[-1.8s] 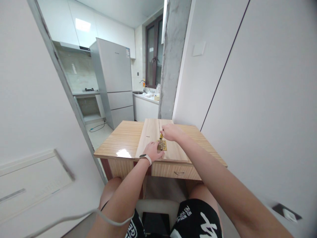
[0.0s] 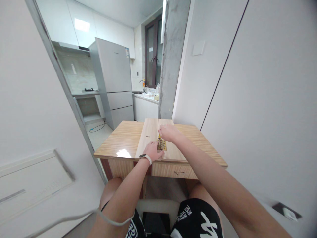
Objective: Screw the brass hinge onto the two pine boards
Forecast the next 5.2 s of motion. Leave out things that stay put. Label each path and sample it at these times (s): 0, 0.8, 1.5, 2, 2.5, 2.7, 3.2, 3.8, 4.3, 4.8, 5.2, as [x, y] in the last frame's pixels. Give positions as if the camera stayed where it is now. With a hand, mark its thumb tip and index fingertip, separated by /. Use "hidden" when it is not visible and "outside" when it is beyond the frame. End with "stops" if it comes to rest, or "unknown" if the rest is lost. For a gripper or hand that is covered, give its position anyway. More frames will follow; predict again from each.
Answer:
yellow and black screwdriver: [160, 136] [160, 135] [160, 136] [159, 136] [160, 136] [160, 136] [159, 136] [159, 136] [159, 137] [182, 140] [183, 141]
left hand: [164, 152]/[160, 145] [164, 152]/[160, 146] [164, 152]/[160, 144] [164, 151]/[160, 145] [164, 151]/[160, 145] [164, 152]/[160, 145] [164, 152]/[160, 145] [164, 152]/[160, 146] [164, 151]/[160, 146] [153, 141]/[153, 136] [149, 136]/[151, 137]
right hand: [159, 131]/[162, 131] [159, 132]/[161, 132] [161, 133]/[162, 132] [159, 132]/[161, 132] [160, 133]/[161, 133] [159, 133]/[162, 132] [162, 133]/[161, 134] [159, 133]/[162, 132] [159, 132]/[161, 132] [181, 135]/[184, 138] [183, 137]/[185, 139]

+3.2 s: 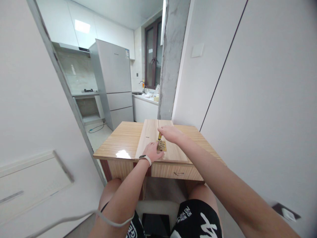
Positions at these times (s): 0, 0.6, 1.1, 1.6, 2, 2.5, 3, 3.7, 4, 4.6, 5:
yellow and black screwdriver: [159, 136] [159, 137] [159, 137] [181, 141] [182, 142] [183, 142] [184, 143] [184, 144] [183, 142] [172, 136] [171, 136]
small screw: [147, 138] [147, 138] [147, 138] [150, 137] [152, 136] [154, 135] [166, 141] [166, 142] stops
left hand: [164, 152]/[160, 145] [164, 152]/[160, 146] [164, 152]/[160, 146] [153, 142]/[153, 137] [148, 137]/[151, 138] [151, 137]/[154, 137] [165, 145]/[166, 144] [165, 147]/[166, 148] [165, 147]/[166, 148] [164, 148]/[167, 145] [164, 148]/[167, 145]
right hand: [162, 134]/[161, 134] [159, 134]/[162, 133] [159, 133]/[161, 132] [181, 136]/[184, 138] [183, 137]/[184, 140] [184, 138]/[185, 140] [185, 139]/[187, 142] [185, 139]/[186, 142] [184, 139]/[184, 141] [174, 133]/[173, 133] [174, 133]/[172, 133]

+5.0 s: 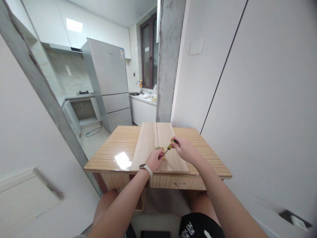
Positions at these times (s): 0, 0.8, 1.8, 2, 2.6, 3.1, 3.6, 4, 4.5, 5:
yellow and black screwdriver: [169, 147] [164, 144] [165, 143] [166, 143] [166, 143] [166, 143] [166, 142] [165, 143] stops
left hand: [162, 158]/[165, 155] [165, 154]/[163, 142] [167, 142]/[168, 137] [167, 142]/[170, 136] [169, 143]/[170, 137] [168, 142]/[170, 137] [168, 142]/[170, 138] [166, 141]/[169, 136] [166, 140]/[168, 136] [166, 140]/[167, 138]
right hand: [172, 144]/[170, 143] [162, 138]/[165, 139] [163, 161]/[163, 160] [163, 161]/[163, 159] [162, 158]/[163, 160] [163, 159]/[163, 158] [163, 159]/[163, 159] [170, 157]/[168, 155] [166, 159]/[163, 157] [168, 159]/[163, 156]

